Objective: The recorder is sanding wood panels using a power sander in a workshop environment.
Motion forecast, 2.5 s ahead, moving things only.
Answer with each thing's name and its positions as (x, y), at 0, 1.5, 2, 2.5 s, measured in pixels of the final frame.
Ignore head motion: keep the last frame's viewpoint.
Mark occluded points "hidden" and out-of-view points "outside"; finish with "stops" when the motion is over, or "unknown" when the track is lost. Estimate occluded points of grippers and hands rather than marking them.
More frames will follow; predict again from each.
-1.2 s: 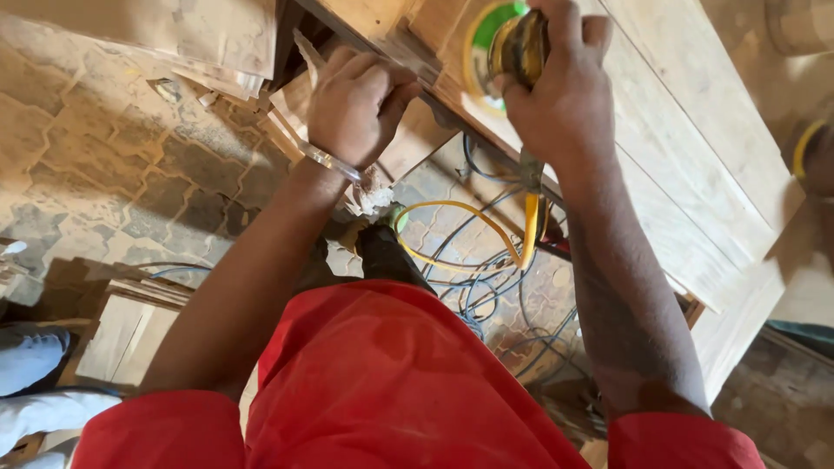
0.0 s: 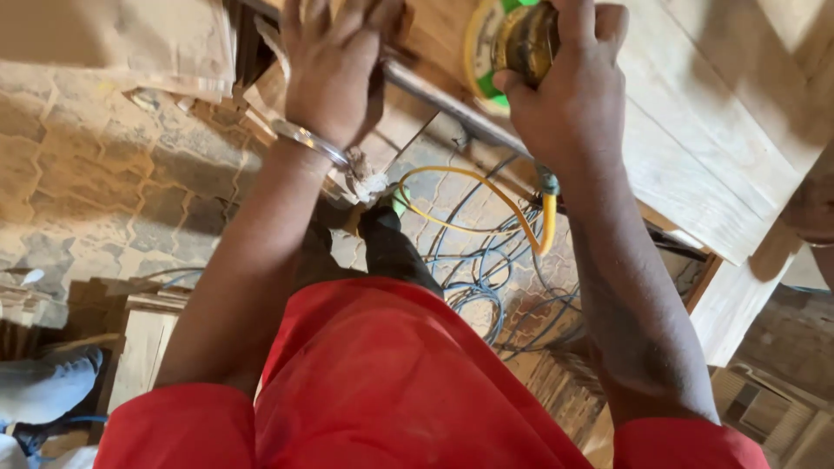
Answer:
green and black power sander with yellow hose: (519, 48) hidden (542, 44) (568, 69)

